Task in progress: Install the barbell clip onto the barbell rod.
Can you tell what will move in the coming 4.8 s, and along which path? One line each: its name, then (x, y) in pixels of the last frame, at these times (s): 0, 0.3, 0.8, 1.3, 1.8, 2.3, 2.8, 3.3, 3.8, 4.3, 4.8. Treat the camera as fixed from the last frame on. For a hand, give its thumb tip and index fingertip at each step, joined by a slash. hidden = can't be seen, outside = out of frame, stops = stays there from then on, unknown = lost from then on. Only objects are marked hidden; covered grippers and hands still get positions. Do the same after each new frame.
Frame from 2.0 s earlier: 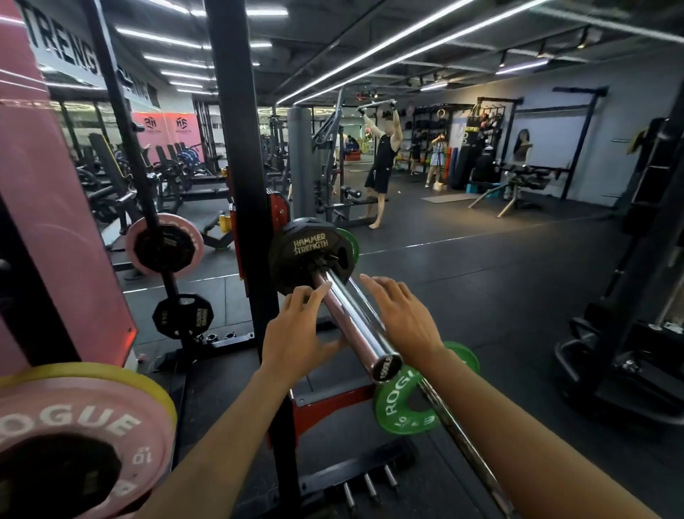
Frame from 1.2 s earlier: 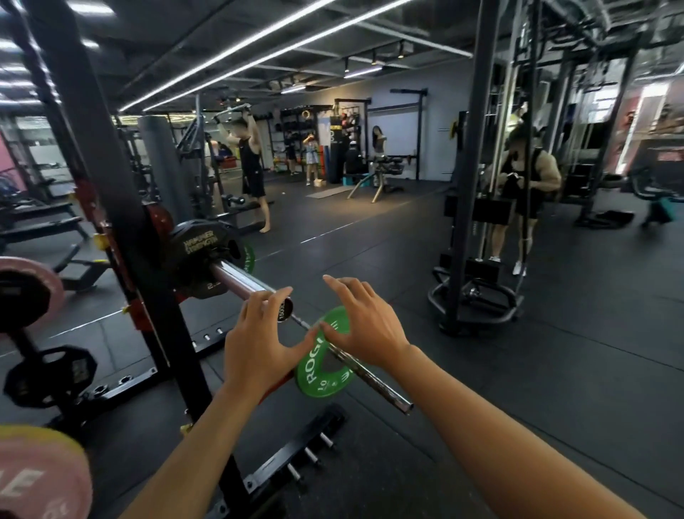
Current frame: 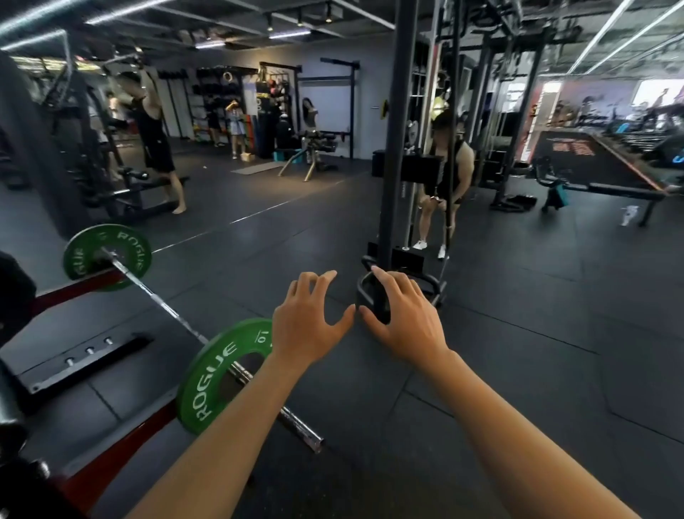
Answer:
left hand: (350, 302)/(328, 271) (324, 255)/(306, 235) (297, 212)/(279, 201) (271, 199)/(254, 192) (231, 180)/(215, 175) (194, 170)/(180, 167) (154, 166)/(142, 164) (128, 163)/(116, 161) (85, 161)/(72, 161) (27, 163)/(12, 164) outside
right hand: (358, 303)/(374, 262) (332, 257)/(341, 227) (311, 212)/(313, 193) (279, 198)/(276, 186) (238, 181)/(236, 172) (199, 172)/(197, 165) (162, 167)/(162, 162) (134, 163)/(133, 159) (88, 162)/(85, 158) (30, 162)/(23, 159) outside

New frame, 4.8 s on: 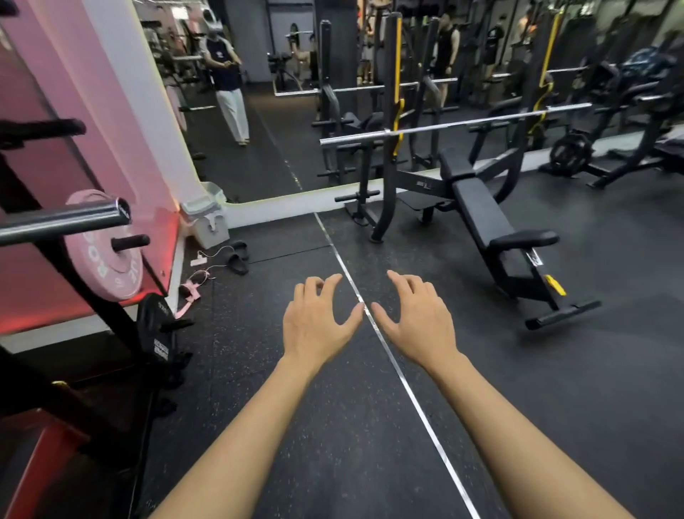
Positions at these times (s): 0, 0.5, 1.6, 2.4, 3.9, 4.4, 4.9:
black barbell clip: hidden outside outside outside (14, 127) (75, 125) (130, 126)
left hand: (358, 298)/(335, 273) (320, 205)/(300, 193) (195, 159)/(172, 158) (100, 148)/(70, 148) (27, 145)/outside (87, 137)/(54, 117) (141, 133)/(108, 118)
right hand: (373, 300)/(390, 270) (332, 208)/(341, 190) (205, 156)/(199, 145) (112, 142)/(98, 130) (35, 119)/(10, 124) (92, 140)/(72, 121) (142, 140)/(116, 111)

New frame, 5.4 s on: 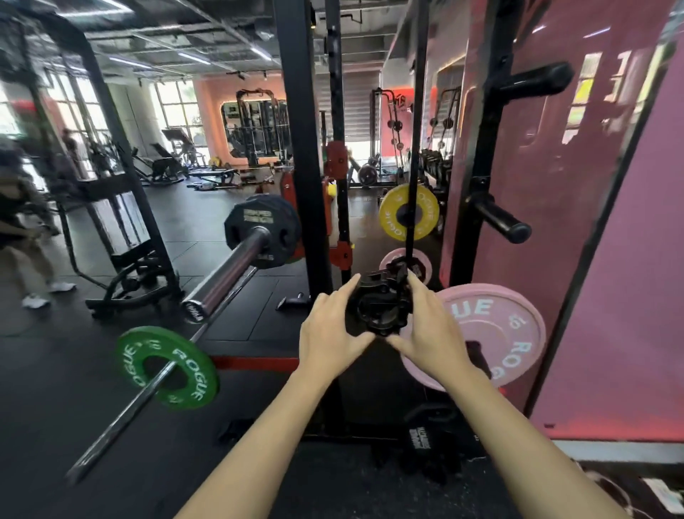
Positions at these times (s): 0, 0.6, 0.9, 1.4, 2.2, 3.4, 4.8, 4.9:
black barbell clip: (382, 304) (219, 328) (169, 331) (176, 320) (213, 287) (255, 235) stops
left hand: (368, 331)/(349, 274) (211, 358)/(187, 301) (171, 362)/(147, 304) (177, 348)/(160, 297) (211, 309)/(196, 268) (250, 253)/(247, 225) (249, 249)/(247, 211) (248, 249)/(248, 209)
right hand: (373, 334)/(400, 269) (225, 359)/(239, 289) (172, 361)/(193, 289) (176, 348)/(198, 284) (222, 311)/(234, 258) (264, 257)/(267, 222) (264, 252)/(260, 219) (263, 253)/(258, 219)

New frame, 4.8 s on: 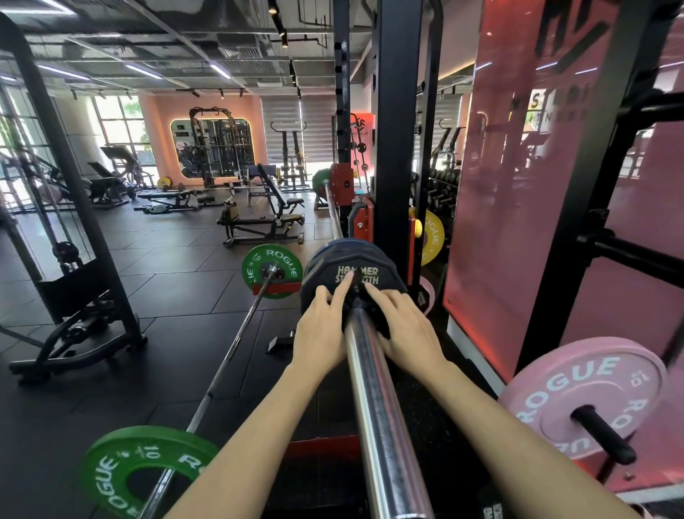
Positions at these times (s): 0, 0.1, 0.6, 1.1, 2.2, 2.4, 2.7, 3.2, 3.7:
left hand: (345, 324)/(347, 270) (345, 325)/(353, 269) (345, 326)/(356, 274) (347, 334)/(335, 292) (351, 326)/(342, 285) (349, 325)/(341, 286) (355, 340)/(333, 291) (358, 390)/(328, 324) outside/(332, 441)
right hand: (374, 331)/(371, 282) (374, 332)/(369, 282) (380, 329)/(380, 276) (368, 326)/(377, 281) (384, 321)/(383, 290) (383, 322)/(380, 287) (373, 331)/(386, 289) (388, 378)/(406, 321) outside/(471, 418)

